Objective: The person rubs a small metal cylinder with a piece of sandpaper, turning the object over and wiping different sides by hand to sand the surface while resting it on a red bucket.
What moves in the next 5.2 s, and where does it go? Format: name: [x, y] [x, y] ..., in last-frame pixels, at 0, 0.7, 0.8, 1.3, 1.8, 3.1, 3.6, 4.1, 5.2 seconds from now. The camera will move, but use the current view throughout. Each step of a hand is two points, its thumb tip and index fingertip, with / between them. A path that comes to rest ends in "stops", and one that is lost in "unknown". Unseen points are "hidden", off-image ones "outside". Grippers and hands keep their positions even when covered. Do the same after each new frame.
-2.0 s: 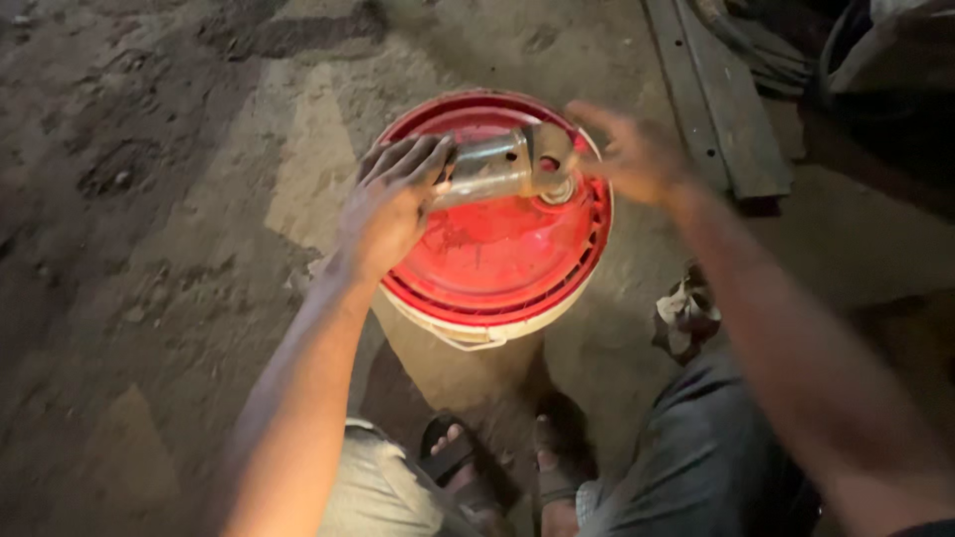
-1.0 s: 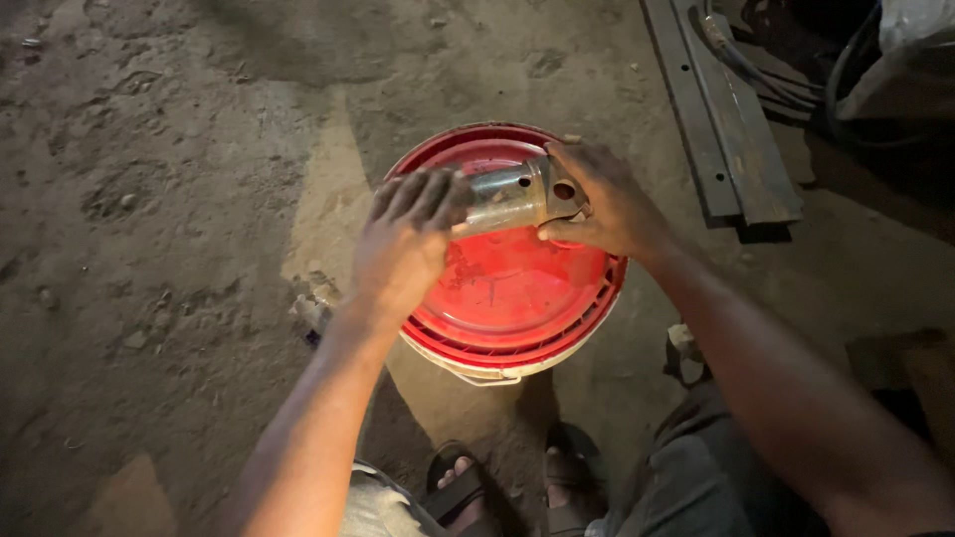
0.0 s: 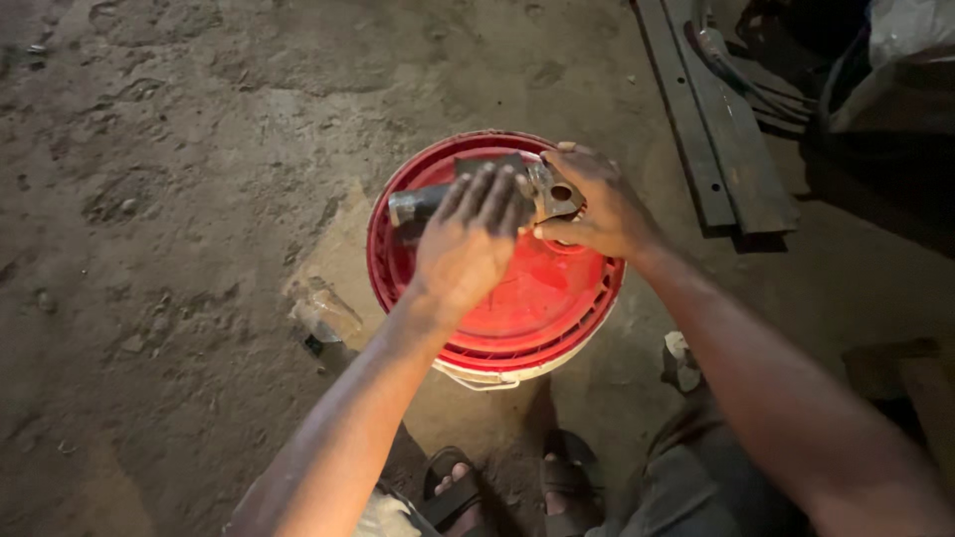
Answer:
metal cylinder with eyelet end: [485, 198] [498, 191] [487, 194] [510, 190] [505, 190] [487, 194] stops
piece of sandpaper: [488, 167] [503, 159] [495, 161] [460, 153] hidden [491, 161] [494, 169] [481, 163] [467, 180]
left hand: [501, 217]/[516, 176] [519, 218]/[536, 173] [514, 212]/[533, 170] [465, 184]/[470, 151] [436, 200]/[437, 155] [504, 203]/[507, 162] [509, 221]/[526, 179] [514, 217]/[526, 170] [486, 228]/[482, 187]
right hand: [542, 234]/[550, 152] [553, 226]/[566, 148] [545, 228]/[559, 148] [558, 225]/[573, 140] [410, 349]/[377, 274] [537, 230]/[540, 158] stops

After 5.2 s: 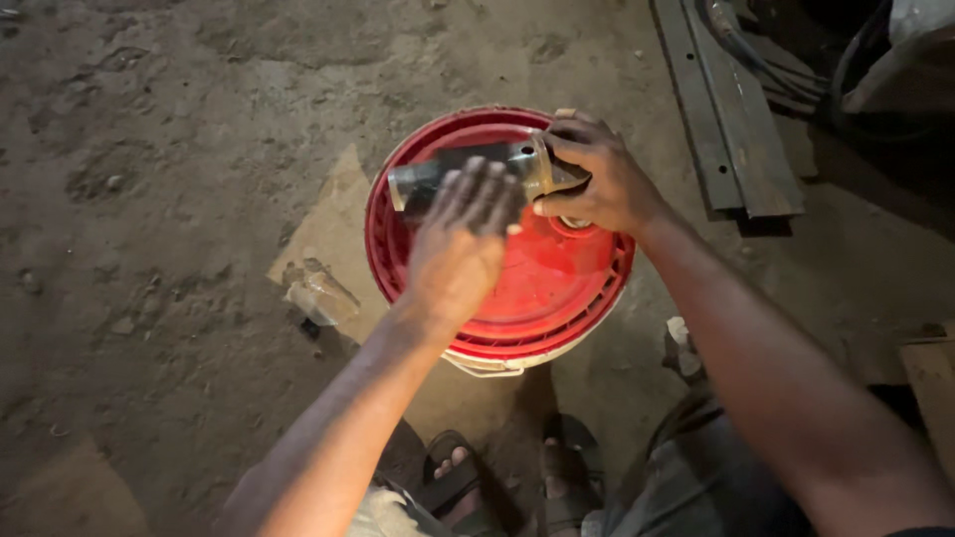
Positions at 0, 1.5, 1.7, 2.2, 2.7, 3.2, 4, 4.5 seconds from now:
piece of sandpaper: [469, 163] [604, 113] [559, 156] [529, 147] [567, 157] [534, 138] stops
left hand: [488, 213]/[484, 170] [466, 240]/[439, 152] [465, 246]/[430, 171] [461, 237]/[434, 171] [462, 230]/[438, 161] [471, 238]/[442, 174] [472, 233]/[441, 178] [471, 238]/[436, 180]
right hand: [540, 213]/[538, 140] [605, 125]/[614, 101] [560, 176]/[543, 147] [537, 179]/[528, 138] [562, 204]/[560, 160] [532, 203]/[521, 143] [533, 210]/[513, 146] [513, 214]/[507, 155]

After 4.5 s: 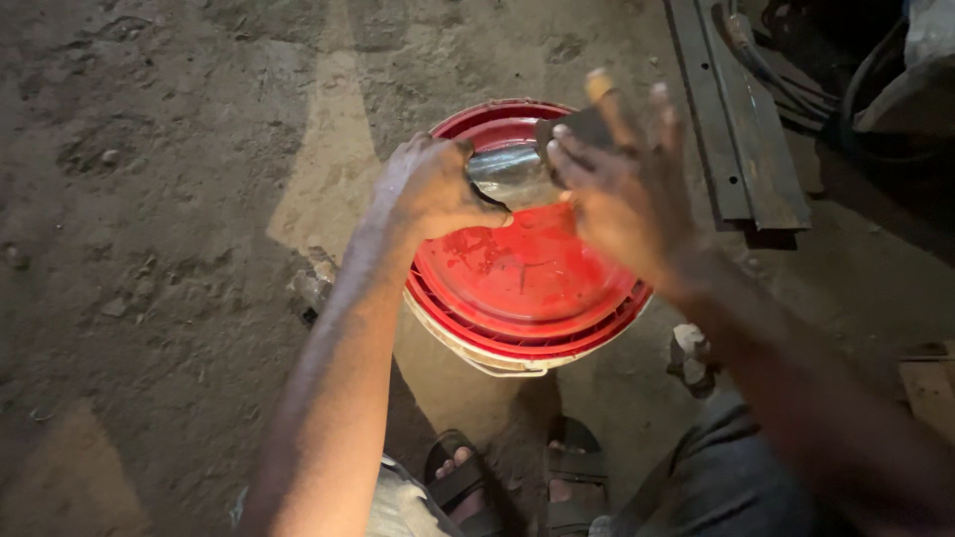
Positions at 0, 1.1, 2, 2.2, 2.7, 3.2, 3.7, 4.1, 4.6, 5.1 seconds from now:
piece of sandpaper: [571, 136] [537, 166] [514, 161] [504, 172] [505, 162] [509, 155] [516, 181] [519, 172] [611, 99] [616, 90]
left hand: [504, 232]/[468, 171] [496, 229]/[472, 140] [485, 231]/[472, 153] [482, 226]/[472, 143] [488, 227]/[471, 149] [492, 220]/[471, 157] [491, 222]/[463, 164] [492, 218]/[468, 156] [492, 222]/[472, 158] [490, 225]/[474, 162]
right hand: [550, 209]/[549, 149] [566, 181]/[546, 149] [547, 234]/[514, 185] [541, 234]/[509, 189] [545, 226]/[514, 180] [545, 217]/[518, 171] [552, 218]/[516, 185] [556, 208]/[515, 173] [639, 135]/[624, 95] [655, 131]/[640, 88]

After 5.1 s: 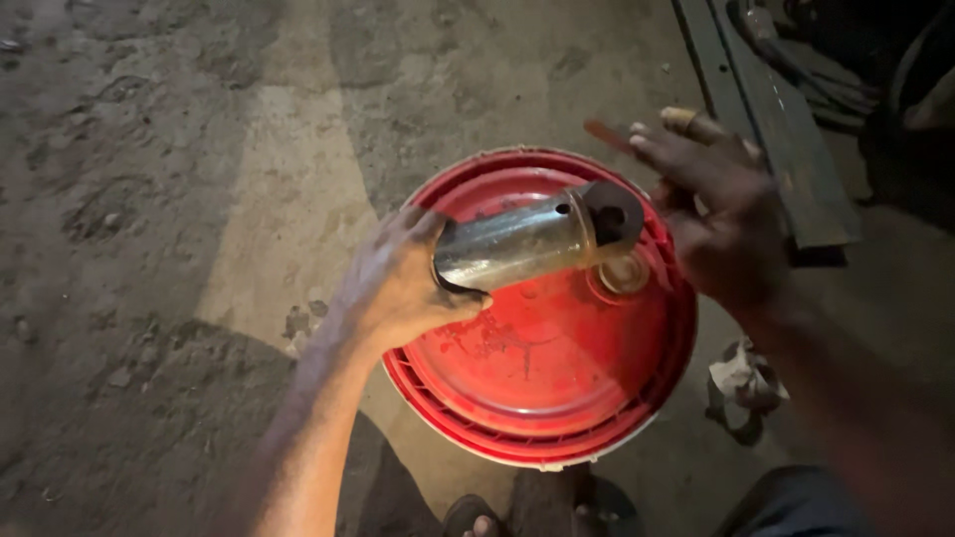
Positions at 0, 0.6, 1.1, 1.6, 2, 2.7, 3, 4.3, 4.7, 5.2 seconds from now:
metal cylinder with eyelet end: [525, 242] [530, 244] [528, 244] [527, 224] [525, 226] [526, 224] [515, 228] [533, 216] [535, 211] [536, 220]
piece of sandpaper: [615, 139] [608, 163] [608, 178] [600, 158] [609, 151] [625, 139] [533, 222] [443, 222] [439, 211] [467, 204]
left hand: [476, 302]/[453, 227] [482, 305]/[458, 231] [484, 308]/[454, 232] [482, 284]/[455, 215] [482, 288]/[454, 222] [485, 287]/[449, 194] [465, 298]/[448, 202] [451, 290]/[441, 212] stops
right hand: [667, 184]/[645, 137] [653, 205]/[638, 153] [642, 211]/[632, 164] [641, 191]/[634, 161] [627, 192]/[618, 174] [659, 179]/[648, 138] [576, 250]/[563, 200] [515, 265]/[480, 213] [480, 273]/[440, 221] [500, 257]/[491, 216]

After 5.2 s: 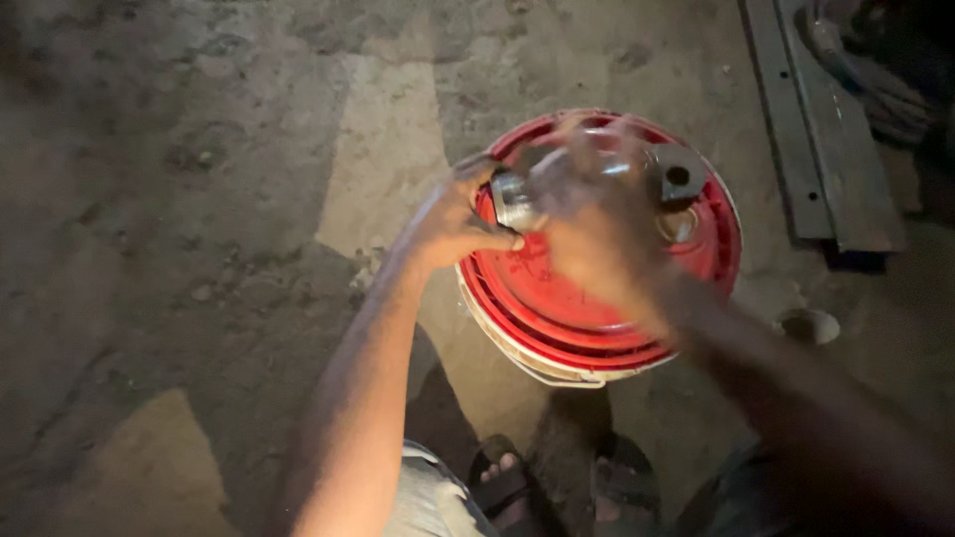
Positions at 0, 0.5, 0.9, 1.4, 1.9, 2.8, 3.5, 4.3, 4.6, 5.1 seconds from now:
piece of sandpaper: [540, 164] [573, 164] [586, 158] [543, 164] [589, 161] [610, 147] [606, 158] [692, 95] [659, 116] [683, 107]
left hand: [517, 241]/[517, 171] [513, 247]/[511, 186] [510, 247]/[505, 187] [514, 239]/[508, 152] [515, 243]/[510, 170] [515, 243]/[507, 164] [517, 244]/[520, 167] [552, 244]/[567, 136] [578, 232]/[596, 120] [570, 254]/[573, 150]
right hand: [563, 213]/[559, 177] [573, 230]/[542, 180] [589, 216]/[583, 158] [561, 232]/[548, 185] [599, 211]/[601, 160] [613, 197]/[612, 149] [610, 201]/[618, 155] [730, 124]/[721, 92] [695, 136]/[689, 107] [715, 122]/[711, 105]

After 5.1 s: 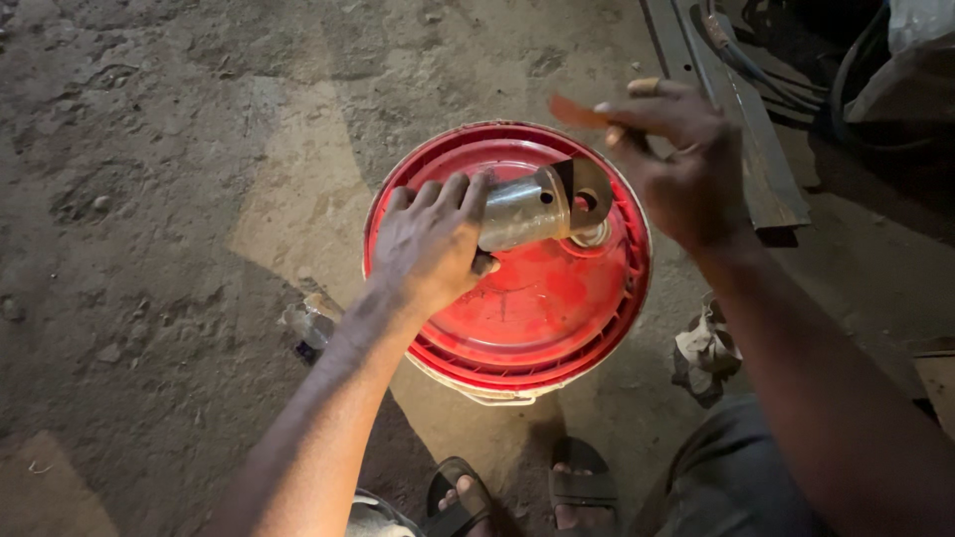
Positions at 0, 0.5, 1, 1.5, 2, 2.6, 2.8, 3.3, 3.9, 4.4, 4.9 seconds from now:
metal cylinder with eyelet end: [510, 213] [502, 212] [501, 223] [502, 198] [509, 210] [498, 206] [490, 212] [489, 210] [489, 209] [491, 210] [502, 208]
piece of sandpaper: [582, 115] [558, 155] [512, 182] [515, 203] [495, 170] [500, 155] [515, 172] [517, 178] [516, 177] [511, 176] [511, 171]
left hand: [495, 274]/[481, 167] [502, 261]/[462, 180] [518, 237]/[498, 118] [530, 231]/[512, 168] [527, 203]/[529, 167] [551, 214]/[538, 162] [553, 230]/[545, 173] [563, 235]/[549, 174] [560, 234]/[542, 170] [550, 226]/[547, 179] [538, 210]/[546, 178]
right hand: [616, 128]/[609, 111] [562, 211]/[543, 171] [535, 199]/[520, 169] [556, 257]/[559, 144] [544, 253]/[556, 150] [550, 242]/[550, 149] [550, 231]/[545, 146] [549, 229]/[545, 149] [549, 230]/[546, 149] [547, 234]/[549, 149] [544, 249]/[550, 155]

